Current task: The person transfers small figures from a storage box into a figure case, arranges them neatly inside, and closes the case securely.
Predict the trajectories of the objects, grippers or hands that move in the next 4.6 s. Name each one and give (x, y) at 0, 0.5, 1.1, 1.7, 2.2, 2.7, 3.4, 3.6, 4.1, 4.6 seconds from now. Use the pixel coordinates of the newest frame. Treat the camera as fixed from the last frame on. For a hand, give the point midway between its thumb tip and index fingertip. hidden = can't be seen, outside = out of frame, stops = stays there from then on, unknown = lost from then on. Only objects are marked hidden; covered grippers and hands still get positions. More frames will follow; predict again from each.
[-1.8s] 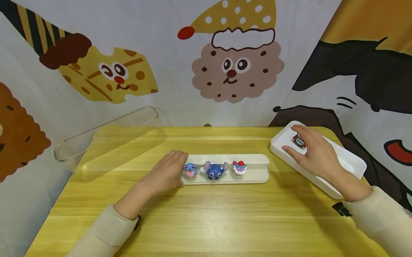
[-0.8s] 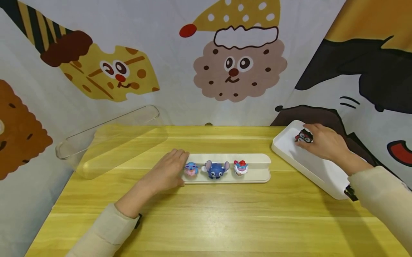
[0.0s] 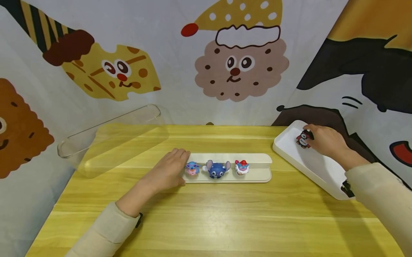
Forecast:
black and red small figure: (305, 138) (309, 136) (312, 135) (310, 136) (304, 140) (291, 148) (275, 158) (271, 162) (264, 167) (260, 170)
right hand: (309, 135) (312, 133) (316, 132) (316, 135) (311, 142) (296, 148) (279, 158) (274, 160) (265, 167) (263, 169)

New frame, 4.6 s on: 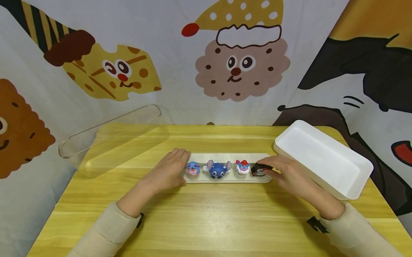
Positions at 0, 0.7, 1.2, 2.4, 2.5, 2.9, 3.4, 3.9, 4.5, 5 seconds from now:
left hand: (189, 170) (189, 169) (189, 169) (189, 170) (189, 170) (182, 158) (152, 133) (120, 127) (111, 133) (111, 135)
right hand: (264, 169) (266, 166) (273, 164) (270, 177) stops

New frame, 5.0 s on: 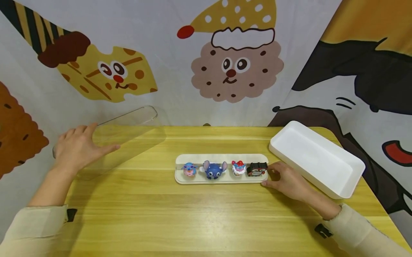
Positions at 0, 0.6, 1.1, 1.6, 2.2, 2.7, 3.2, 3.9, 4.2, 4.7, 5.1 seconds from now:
clear plastic case cover: (111, 142) (110, 142) (109, 142) (111, 138) (130, 130) (150, 124) (172, 124) (200, 127) (210, 129) (222, 137) (226, 145)
left hand: (106, 136) (107, 138) (105, 138) (107, 134) (124, 128) (140, 123) (162, 122) (188, 126) (196, 128) (211, 134) (217, 140)

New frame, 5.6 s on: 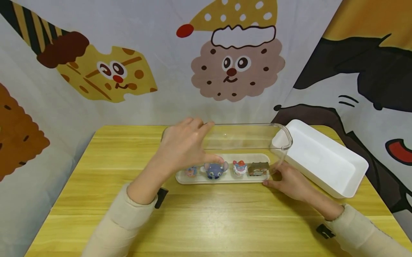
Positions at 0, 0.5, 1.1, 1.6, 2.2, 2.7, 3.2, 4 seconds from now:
clear plastic case cover: (226, 149) (227, 151) (227, 152) (228, 155) (229, 156) stops
left hand: (219, 144) (221, 146) (222, 147) (223, 148) (224, 151) (224, 152) (223, 154) (222, 156)

